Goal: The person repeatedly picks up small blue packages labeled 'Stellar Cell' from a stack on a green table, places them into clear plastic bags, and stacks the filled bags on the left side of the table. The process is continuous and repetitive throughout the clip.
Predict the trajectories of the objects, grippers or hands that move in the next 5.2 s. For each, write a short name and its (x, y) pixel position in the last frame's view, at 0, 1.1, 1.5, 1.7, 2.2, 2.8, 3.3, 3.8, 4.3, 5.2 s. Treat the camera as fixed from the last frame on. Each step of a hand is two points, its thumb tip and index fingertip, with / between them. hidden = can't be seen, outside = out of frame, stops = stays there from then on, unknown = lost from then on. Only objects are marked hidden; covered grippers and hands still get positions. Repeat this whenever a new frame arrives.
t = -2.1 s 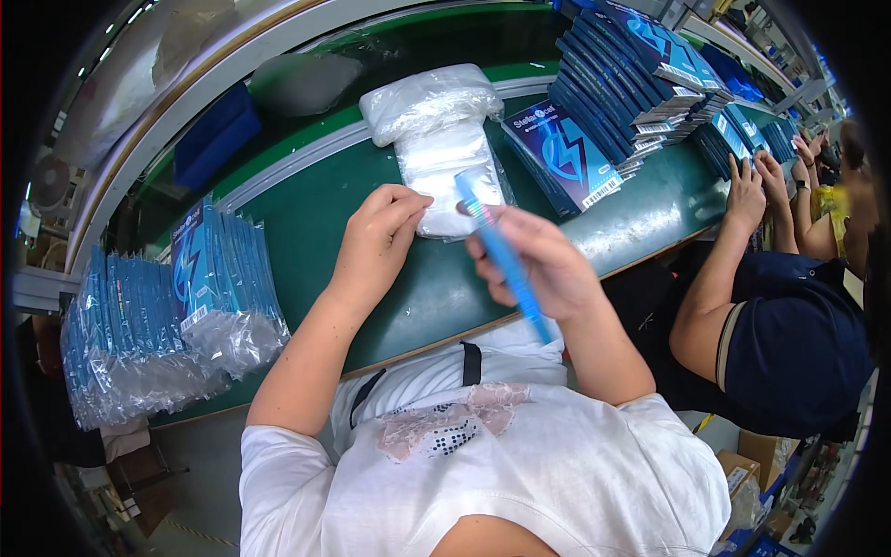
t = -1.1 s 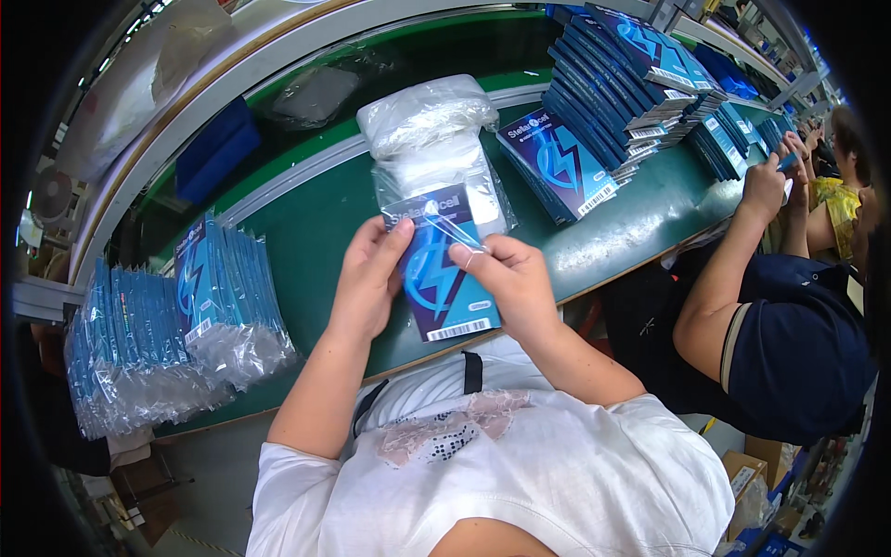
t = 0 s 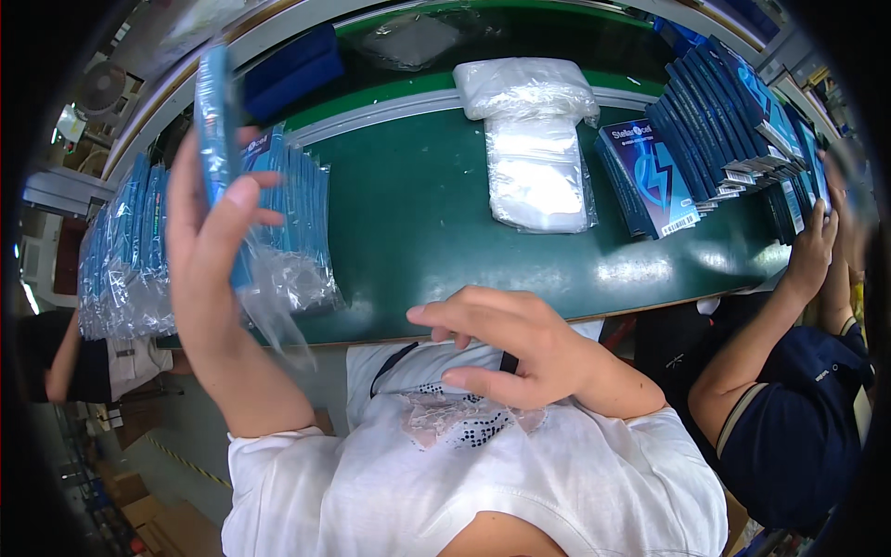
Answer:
blue Stellar Cell package: (219, 146) (238, 200) (238, 200) (238, 200) (238, 200) (238, 200) (238, 200) hidden hidden hidden
blue Stellar Cell package: (651, 175) (637, 173) (534, 294) (521, 279) (551, 252) (507, 189) (446, 239) (236, 171) (237, 178) (237, 178)
blue Stellar Cell package: hidden hidden (649, 176) (649, 176) (649, 176) (649, 176) (649, 176) (649, 176) (643, 169) (534, 268)
clear plastic bag: (237, 202) (243, 225) (243, 225) (243, 225) (243, 225) (243, 225) (243, 225) hidden hidden hidden
clear plastic bag: (536, 174) (537, 169) (541, 173) (542, 171) (517, 175) (499, 188) (433, 266) (238, 200) stops
left hand: (252, 175)/(232, 118) (498, 215)/(514, 203) (503, 211)/(511, 200) (500, 215)/(508, 202) (510, 238)/(530, 215) (504, 206)/(518, 193) (457, 223)/(495, 227) (251, 182)/(219, 155) (452, 209)/(467, 170) (492, 205)/(504, 192)
right hand: (455, 376)/(421, 315) (613, 192)/(647, 139) (557, 261)/(527, 229) (538, 252)/(515, 214) (581, 230)/(579, 228) (504, 279)/(559, 146) (436, 378)/(392, 369) (561, 210)/(553, 177) (616, 191)/(628, 150) (549, 242)/(519, 207)

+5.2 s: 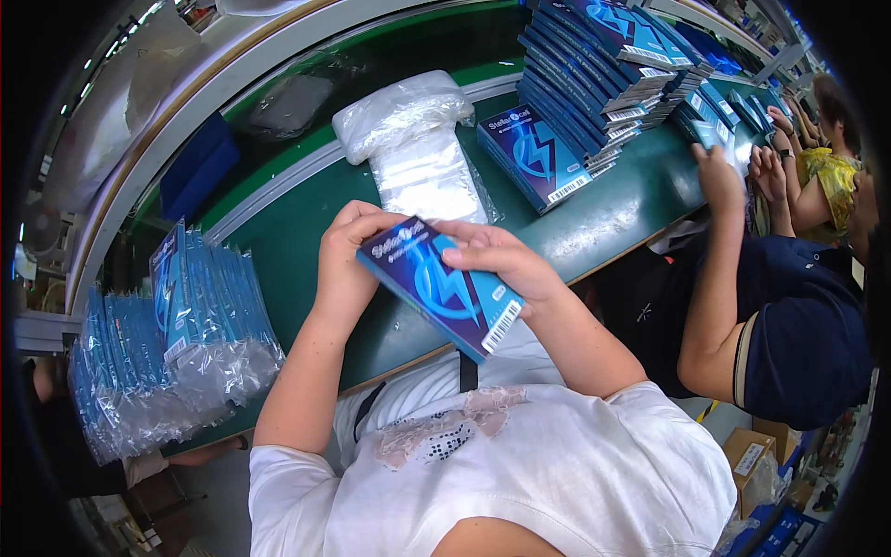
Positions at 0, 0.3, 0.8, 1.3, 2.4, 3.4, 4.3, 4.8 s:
blue Stellar Cell package: (443, 285) (464, 272) (420, 255) (524, 233) (156, 287) (164, 287) stops
blue Stellar Cell package: (537, 156) (537, 156) (537, 156) (537, 156) (521, 152) (462, 300) (455, 272) (406, 244)
clear plastic bag: (426, 188) (428, 186) (396, 214) (490, 261) (166, 312) stops
clear plastic bag: hidden hidden hidden (425, 193) (425, 193) (433, 188) (434, 188) (388, 228)
left hand: (397, 238)/(404, 221) (390, 242)/(394, 225) (380, 232)/(389, 211) (391, 249)/(463, 268) (190, 264)/(136, 249) (397, 230)/(401, 215) (401, 263)/(406, 244) (373, 242)/(389, 222)
right hand: (451, 256)/(422, 230) (470, 246)/(455, 222) (428, 267)/(432, 237) (475, 252)/(450, 254) (500, 131)/(516, 99) (472, 264)/(434, 241) (463, 243)/(462, 225) (440, 285)/(436, 226)

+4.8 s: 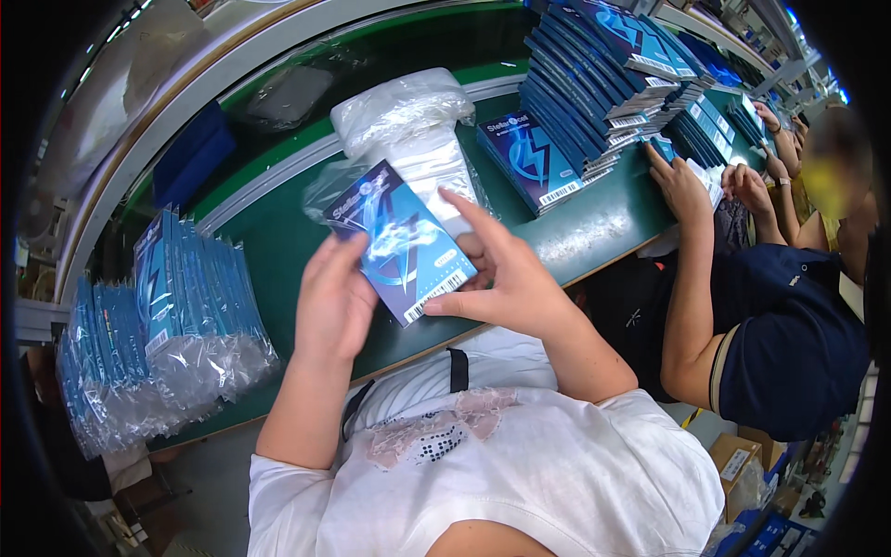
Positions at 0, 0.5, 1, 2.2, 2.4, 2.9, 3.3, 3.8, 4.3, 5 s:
blue Stellar Cell package: (401, 242) (400, 279) (145, 288) (148, 288) (148, 288) (148, 288) (148, 288) (148, 288) (148, 288) hidden
blue Stellar Cell package: (530, 160) (530, 160) (530, 160) (478, 294) (451, 321) (477, 275) (462, 255) (417, 188) (383, 245) (138, 266)
clear plastic bag: (383, 226) (392, 304) (154, 316) (157, 313) (157, 313) (157, 313) (157, 313) (157, 313) (157, 313) hidden
clear plastic bag: hidden (408, 192) (408, 192) (418, 189) (420, 188) (415, 186) (412, 190) (411, 190) (394, 271) (145, 295)
left hand: (367, 240)/(384, 219) (380, 265)/(423, 259) (169, 294)/(128, 276) (399, 235)/(401, 218) (404, 232)/(409, 219) (404, 236)/(404, 225) (407, 237)/(406, 218) (415, 229)/(425, 207) (387, 242)/(443, 232) (153, 285)/(124, 267)
right hand: (434, 285)/(431, 225) (399, 389)/(369, 387) (427, 288)/(413, 269) (494, 248)/(459, 228) (458, 284)/(428, 252) (480, 252)/(472, 219) (488, 229)/(498, 232) (445, 263)/(467, 143) (398, 347)/(375, 310) (441, 215)/(432, 192)

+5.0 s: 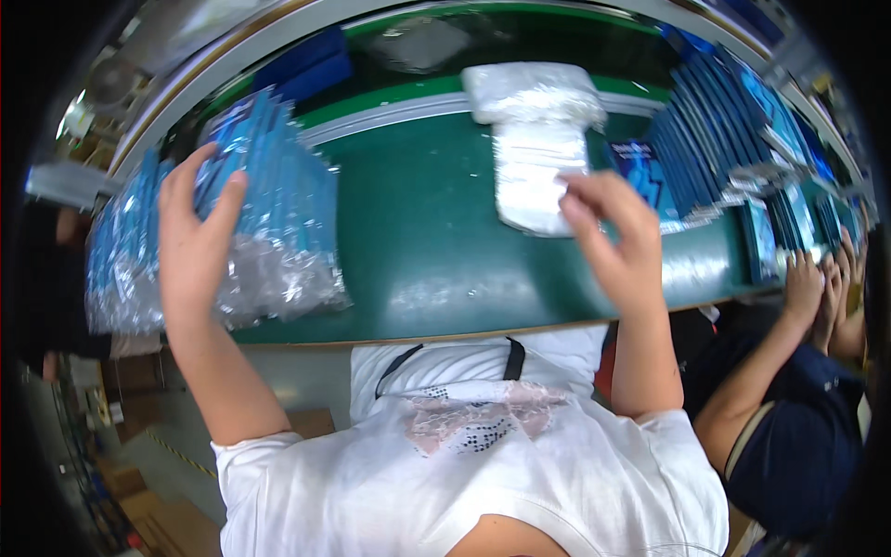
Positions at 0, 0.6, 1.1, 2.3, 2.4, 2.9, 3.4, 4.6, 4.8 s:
blue Stellar Cell package: (645, 181) (620, 194) (680, 238) (588, 219) (585, 214) (559, 128) (449, 152) (223, 153) (223, 153)
blue Stellar Cell package: hidden (637, 231) (637, 231) (637, 231) (637, 231) (637, 231) (637, 231) (652, 262) (610, 284)
clear plastic bag: (540, 178) (540, 178) (551, 172) (570, 168) (577, 160) (568, 158) (444, 192) (222, 183) (222, 183)
clear plastic bag: hidden hidden hidden hidden hidden hidden (519, 181) (545, 174) (547, 175)
left hand: (238, 174)/(209, 148) (510, 242)/(528, 217) (536, 212)/(540, 205) (545, 204)/(550, 174) (553, 182)/(540, 160) (563, 242)/(585, 219) (444, 239)/(445, 131) (506, 217)/(526, 209) (508, 212)/(527, 199)
right hand: (568, 208)/(565, 183) (602, 219)/(637, 170) (683, 208)/(673, 187) (610, 198)/(615, 203) (613, 197)/(616, 215) (601, 201)/(641, 137) (480, 380)/(437, 343) (675, 248)/(629, 231) (627, 254)/(594, 237)

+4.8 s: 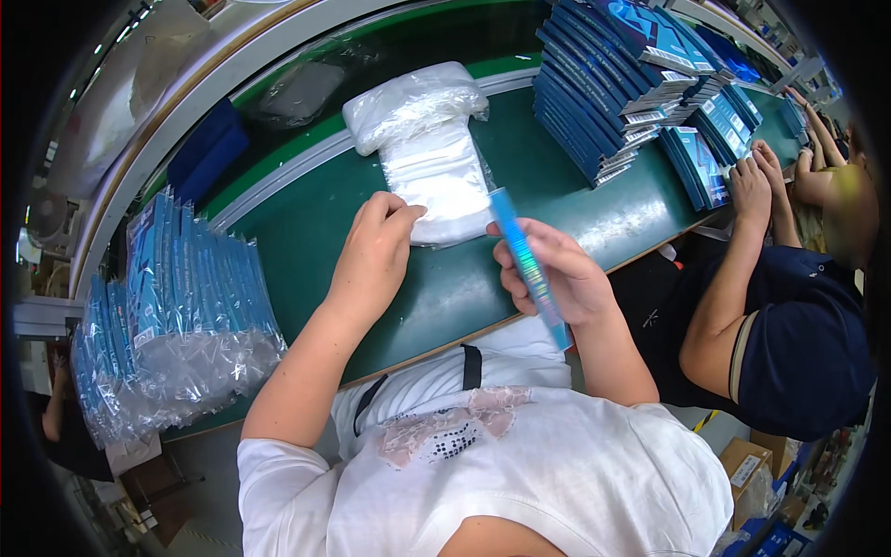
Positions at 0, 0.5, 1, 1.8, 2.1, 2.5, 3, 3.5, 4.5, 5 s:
blue Stellar Cell package: (529, 269) (470, 295) (462, 272) (420, 225) (475, 280) (111, 233) (124, 269) (132, 275) stops
blue Stellar Cell package: (661, 35) (661, 35) (661, 35) (661, 35) (661, 35) (661, 35) (661, 35) (661, 35) (565, 60) (604, 61)
tall stack of blue packages: (606, 95) (606, 95) (606, 95) (606, 95) (606, 95) (606, 95) (606, 95) (606, 95) (546, 129) (571, 132)
clear plastic bag: (436, 184) (436, 179) (435, 176) (402, 210) (472, 294) (128, 293) (131, 302) (141, 302) stops
left hand: (410, 233)/(423, 214) (414, 219)/(421, 201) (393, 210)/(397, 201) (386, 214)/(405, 196) (422, 250)/(471, 270) (153, 290)/(86, 180) (133, 274)/(92, 245) (500, 101)/(506, 105) (477, 89)/(498, 96) (472, 184)/(465, 150)
right hand: (533, 235)/(498, 228) (484, 265)/(447, 239) (469, 247)/(446, 216) (441, 291)/(450, 176) (489, 299)/(479, 290) (414, 379)/(374, 333) (615, 179)/(598, 173) (641, 119)/(626, 119) (640, 122)/(606, 135) (730, 106)/(726, 93)

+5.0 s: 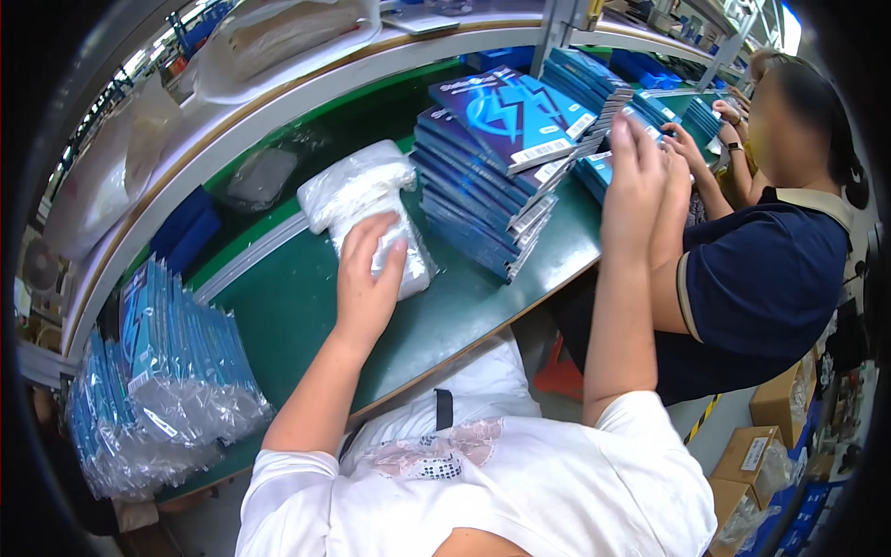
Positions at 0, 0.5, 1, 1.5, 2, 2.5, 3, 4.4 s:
blue Stellar Cell package: (501, 117) (470, 90) (444, 336) (424, 327) (375, 335) (350, 258) (262, 325) (261, 339)
blue Stellar Cell package: hidden hidden (484, 130) (484, 130) (484, 130) (484, 130) (484, 130) (396, 304)
clear plastic bag: (383, 244) (382, 246) (373, 251) (374, 248) (344, 309) (358, 294) (271, 344) (265, 352)
left hand: (405, 246)/(397, 217) (368, 293)/(377, 278) (372, 288)/(374, 283) (353, 288)/(360, 281) (351, 314)/(358, 303) (327, 356)/(372, 339) (295, 357)/(263, 314) (353, 279)/(359, 262)
right hand: (616, 122)/(618, 110) (448, 159)/(498, 45) (434, 319)/(413, 293) (419, 306)/(405, 281) (380, 326)/(401, 343) (375, 316)/(338, 308) (373, 247)/(360, 183) (391, 282)/(373, 266)

